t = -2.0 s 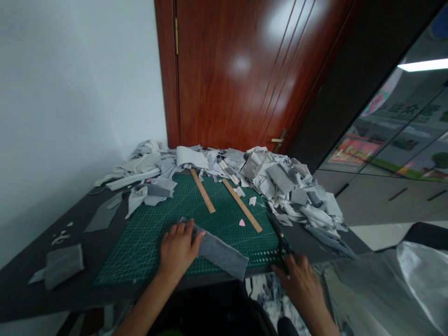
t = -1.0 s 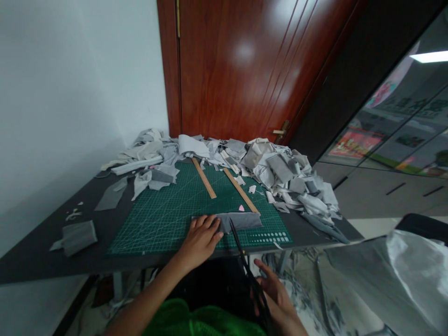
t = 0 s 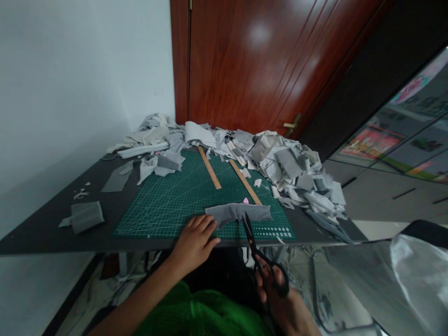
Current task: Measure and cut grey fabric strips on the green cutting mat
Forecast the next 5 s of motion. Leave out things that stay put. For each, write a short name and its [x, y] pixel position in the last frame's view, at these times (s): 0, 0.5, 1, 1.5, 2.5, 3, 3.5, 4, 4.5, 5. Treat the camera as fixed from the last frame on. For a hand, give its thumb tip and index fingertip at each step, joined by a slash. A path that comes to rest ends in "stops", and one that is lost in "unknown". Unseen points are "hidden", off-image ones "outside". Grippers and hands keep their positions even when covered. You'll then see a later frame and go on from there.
grey fabric strip: [237, 213] [249, 214] stops
black scissors: [257, 255] [265, 254] [253, 278] [247, 282] [240, 272] [240, 272] [240, 272] [241, 273] [242, 266] [237, 260]
left hand: [218, 237]/[219, 224] [217, 240]/[223, 219] [225, 232]/[226, 230] [219, 235]/[227, 237] stops
right hand: [278, 268]/[254, 259] [288, 275]/[264, 260] [271, 323]/[241, 282] [261, 311]/[246, 287] [248, 289]/[235, 276] [244, 291]/[234, 276] unknown

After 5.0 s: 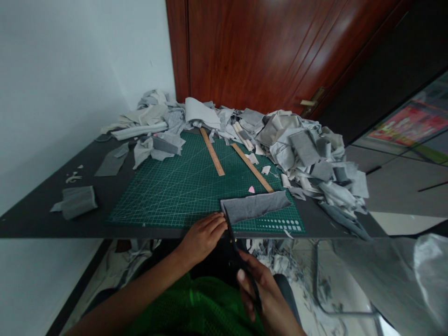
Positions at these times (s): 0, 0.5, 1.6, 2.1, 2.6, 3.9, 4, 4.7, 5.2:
left hand: [216, 228]/[228, 226] [216, 228]/[228, 227] [215, 228]/[227, 227] [214, 228]/[228, 226] [214, 228]/[227, 227] [220, 220]/[223, 211] [214, 208]/[216, 193] [217, 206]/[216, 183] [216, 207]/[219, 186]
right hand: [240, 270]/[233, 252] [239, 269]/[234, 251] [237, 269]/[230, 248] [236, 269]/[230, 249] [239, 265]/[230, 250] [230, 264]/[227, 244] [234, 267]/[228, 245] [235, 270]/[228, 247] [231, 271]/[229, 248]

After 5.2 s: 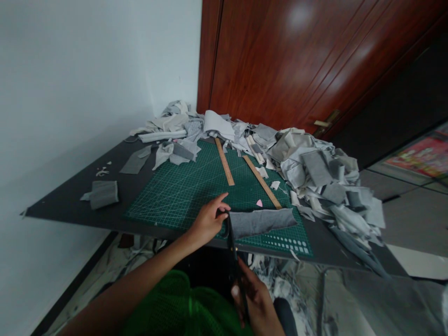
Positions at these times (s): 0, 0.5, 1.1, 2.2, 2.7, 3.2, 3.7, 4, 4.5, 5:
black scissors: [235, 261] [236, 263] [238, 267] [239, 264] [238, 264] [239, 263] [239, 264] [238, 264] [243, 270] [260, 271]
left hand: [225, 215]/[230, 194] [225, 216]/[231, 205] [228, 214]/[230, 217] stops
right hand: [234, 283]/[233, 259] [235, 286]/[233, 260] [240, 293]/[232, 268] [244, 287]/[236, 261] [244, 287]/[236, 261] [242, 287]/[235, 262] [240, 288]/[236, 261] [239, 287]/[234, 261] [250, 302]/[240, 272] [262, 290]/[255, 267]

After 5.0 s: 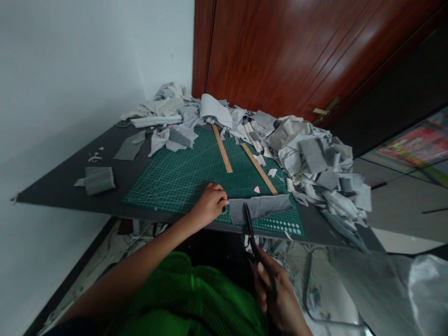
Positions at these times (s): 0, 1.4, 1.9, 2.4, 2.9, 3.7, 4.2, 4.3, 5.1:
grey fabric strip: [260, 206] [220, 187] [212, 180] [226, 186] [230, 188] [242, 185] stops
black scissors: [255, 250] [247, 228] [238, 219] [241, 224] [238, 245] [251, 269] [248, 267] [248, 267] [244, 263]
left hand: [227, 202]/[226, 204] [209, 197]/[217, 193] [217, 192]/[213, 195] [215, 202]/[224, 196] [213, 208]/[222, 206] [225, 221]/[238, 212] [227, 222]/[234, 218] stops
right hand: [258, 265]/[250, 247] [250, 233]/[243, 227] [241, 233]/[235, 220] [246, 232]/[239, 226] [248, 269]/[240, 250] [267, 305]/[251, 275] unknown

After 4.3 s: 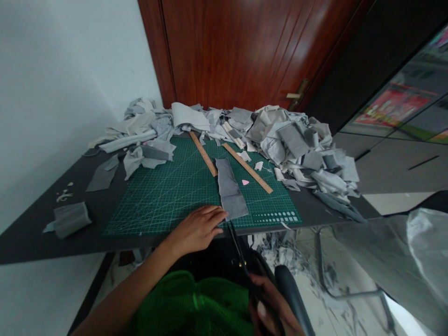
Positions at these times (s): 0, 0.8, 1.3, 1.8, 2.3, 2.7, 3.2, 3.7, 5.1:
black scissors: [248, 271] [244, 268] [243, 271] [239, 265] [238, 266] [238, 267] [238, 267] [238, 267] [238, 256]

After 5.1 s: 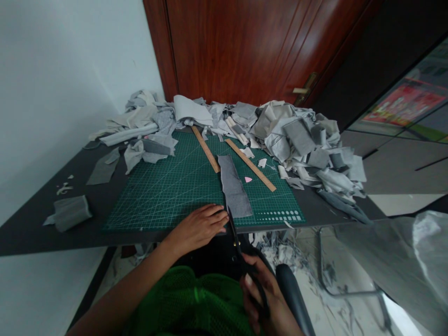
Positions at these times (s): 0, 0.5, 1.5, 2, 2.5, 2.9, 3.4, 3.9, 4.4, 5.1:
left hand: [225, 231]/[230, 222] [224, 230]/[231, 222] [225, 223]/[228, 212] [226, 225]/[229, 214] [225, 225]/[230, 214] [226, 224]/[230, 215] [225, 224]/[230, 214] [225, 224]/[230, 215] [225, 224]/[230, 215] [224, 219]/[227, 205]

